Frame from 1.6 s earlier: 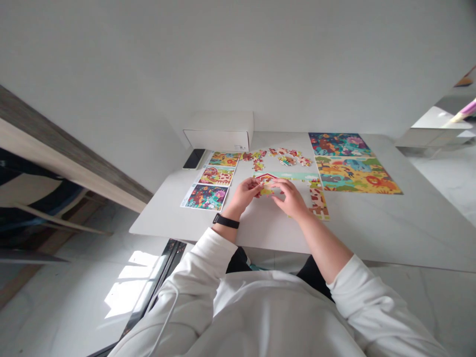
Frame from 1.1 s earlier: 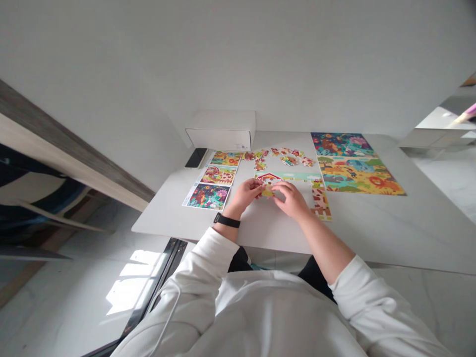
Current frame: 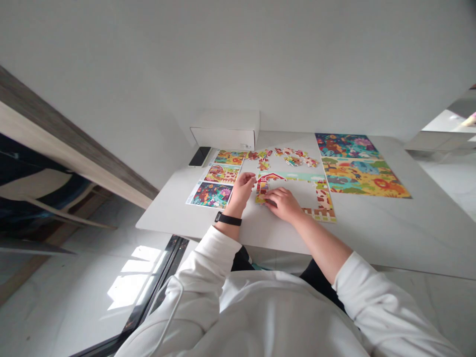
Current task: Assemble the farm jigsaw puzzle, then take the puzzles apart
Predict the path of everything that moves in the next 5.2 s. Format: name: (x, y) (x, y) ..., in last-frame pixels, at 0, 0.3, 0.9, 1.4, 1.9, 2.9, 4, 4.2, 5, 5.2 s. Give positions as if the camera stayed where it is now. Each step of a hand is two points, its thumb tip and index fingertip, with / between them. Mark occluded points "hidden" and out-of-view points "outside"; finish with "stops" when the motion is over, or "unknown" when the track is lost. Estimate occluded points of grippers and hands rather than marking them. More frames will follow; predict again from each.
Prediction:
red and pink puzzle piece: (254, 181) (257, 182) (261, 191) stops
left hand: (256, 178)/(254, 177) (258, 185)/(258, 182) (260, 193)/(265, 189) (259, 191)/(265, 189) (259, 191)/(264, 188) (255, 170)/(259, 170) (244, 159)/(242, 151) (248, 161)/(247, 154) (241, 155)/(243, 153) (244, 155)/(247, 153)
right hand: (266, 203)/(261, 199) (265, 203)/(261, 199) (266, 205)/(261, 201) (270, 202)/(265, 203) (268, 205)/(264, 205) (276, 195)/(272, 198) (277, 189)/(274, 192) (276, 191)/(273, 193) stops

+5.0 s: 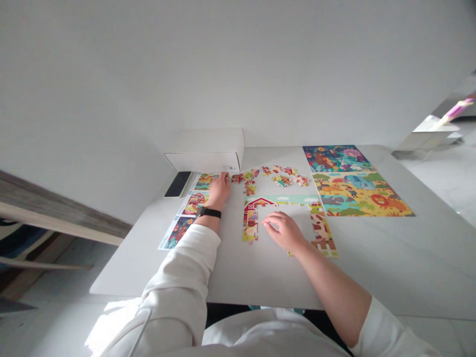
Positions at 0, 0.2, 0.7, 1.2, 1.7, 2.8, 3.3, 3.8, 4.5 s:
brown corner puzzle piece with pink pig: hidden hidden hidden hidden hidden (240, 176) (241, 170) (243, 226) (250, 236)
left hand: (226, 178)/(229, 175) (229, 179)/(233, 176) (242, 186)/(241, 182) (247, 190)/(244, 177) (242, 187)/(240, 180) (241, 181)/(238, 180) (240, 169)/(237, 170) (246, 229)/(239, 229) (249, 238)/(245, 232)
right hand: (265, 223)/(262, 227) (265, 223)/(261, 227) (265, 224)/(262, 227) (265, 224)/(262, 228) (265, 224)/(262, 228) (264, 223)/(261, 228) (265, 223)/(263, 226) (270, 225)/(265, 216) (260, 243)/(253, 239)

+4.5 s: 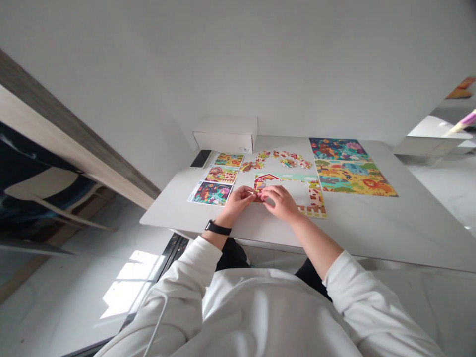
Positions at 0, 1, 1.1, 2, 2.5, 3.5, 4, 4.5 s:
brown corner puzzle piece with pink pig: (257, 196) (256, 208) stops
left hand: (257, 195)/(254, 194) (253, 203)/(256, 198) (253, 203)/(256, 198) (251, 202)/(257, 199) (252, 202)/(256, 198) (255, 202)/(257, 198) (251, 177)/(254, 176) (239, 171)/(238, 163)
right hand: (265, 203)/(260, 198) (261, 212)/(258, 209) (261, 212)/(258, 210) (261, 211)/(258, 210) (268, 200)/(264, 201) (279, 190)/(276, 192) stops

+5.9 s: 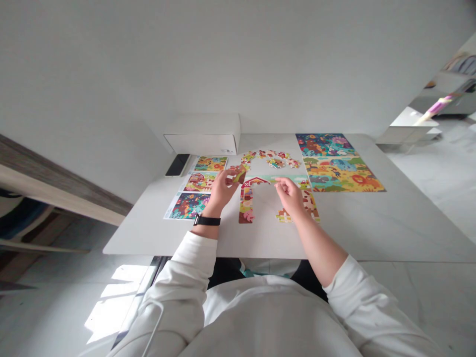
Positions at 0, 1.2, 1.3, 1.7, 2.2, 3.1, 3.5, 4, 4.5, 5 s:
yellow and brown edge puzzle piece: (238, 176) (264, 190) (265, 190) (266, 191) (266, 191) (272, 207) (272, 216) stops
left hand: (240, 183)/(237, 176) (261, 190)/(256, 195) (261, 190)/(256, 195) (261, 191)/(257, 196) (261, 192)/(257, 192) (269, 212)/(276, 203) (271, 222)/(276, 216) (271, 222)/(275, 217) (270, 222)/(275, 217) (271, 221)/(276, 221)
right hand: (277, 185)/(274, 183) (272, 189)/(273, 191) (273, 187)/(273, 190) (274, 188)/(273, 190) (273, 188)/(273, 191) (286, 177)/(284, 184) (286, 177)/(282, 183) (284, 178)/(280, 184) (282, 180)/(279, 184) (280, 183)/(278, 186)

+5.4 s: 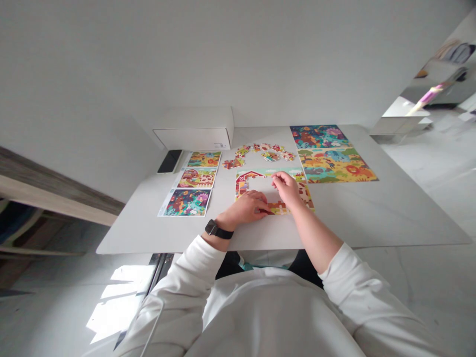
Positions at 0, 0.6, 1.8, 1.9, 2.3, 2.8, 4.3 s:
left hand: (267, 213)/(272, 214) (268, 213)/(272, 212) (245, 196)/(251, 189) (245, 195)/(250, 189) (243, 180)/(245, 177) (228, 166)/(230, 166) (233, 173)/(237, 169)
right hand: (274, 177)/(272, 179) (274, 179)/(271, 180) (270, 180)/(269, 182) (271, 180)/(268, 182) (269, 180)/(266, 182) (271, 175)/(270, 176) (247, 153)/(246, 148)

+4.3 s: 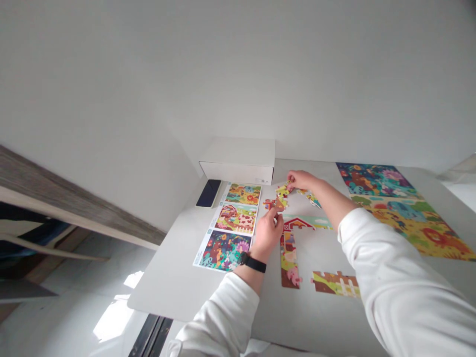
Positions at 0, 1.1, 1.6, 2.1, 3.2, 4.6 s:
pink and brown edge puzzle piece: (271, 205) (305, 260) (309, 256) (307, 272) (306, 273) (302, 272)
red and white patterned puzzle piece: (289, 185) (318, 259) (312, 251) (290, 254) stops
left hand: (278, 217)/(282, 212) (315, 265)/(304, 263) (312, 259)/(301, 257) (299, 254)/(298, 252) (298, 264)/(301, 258) (295, 261)/(299, 255)
right hand: (289, 189)/(287, 183) (323, 253)/(319, 250) (317, 259)/(308, 252) (313, 275)/(306, 271) (311, 280)/(304, 276) (308, 278)/(304, 273)

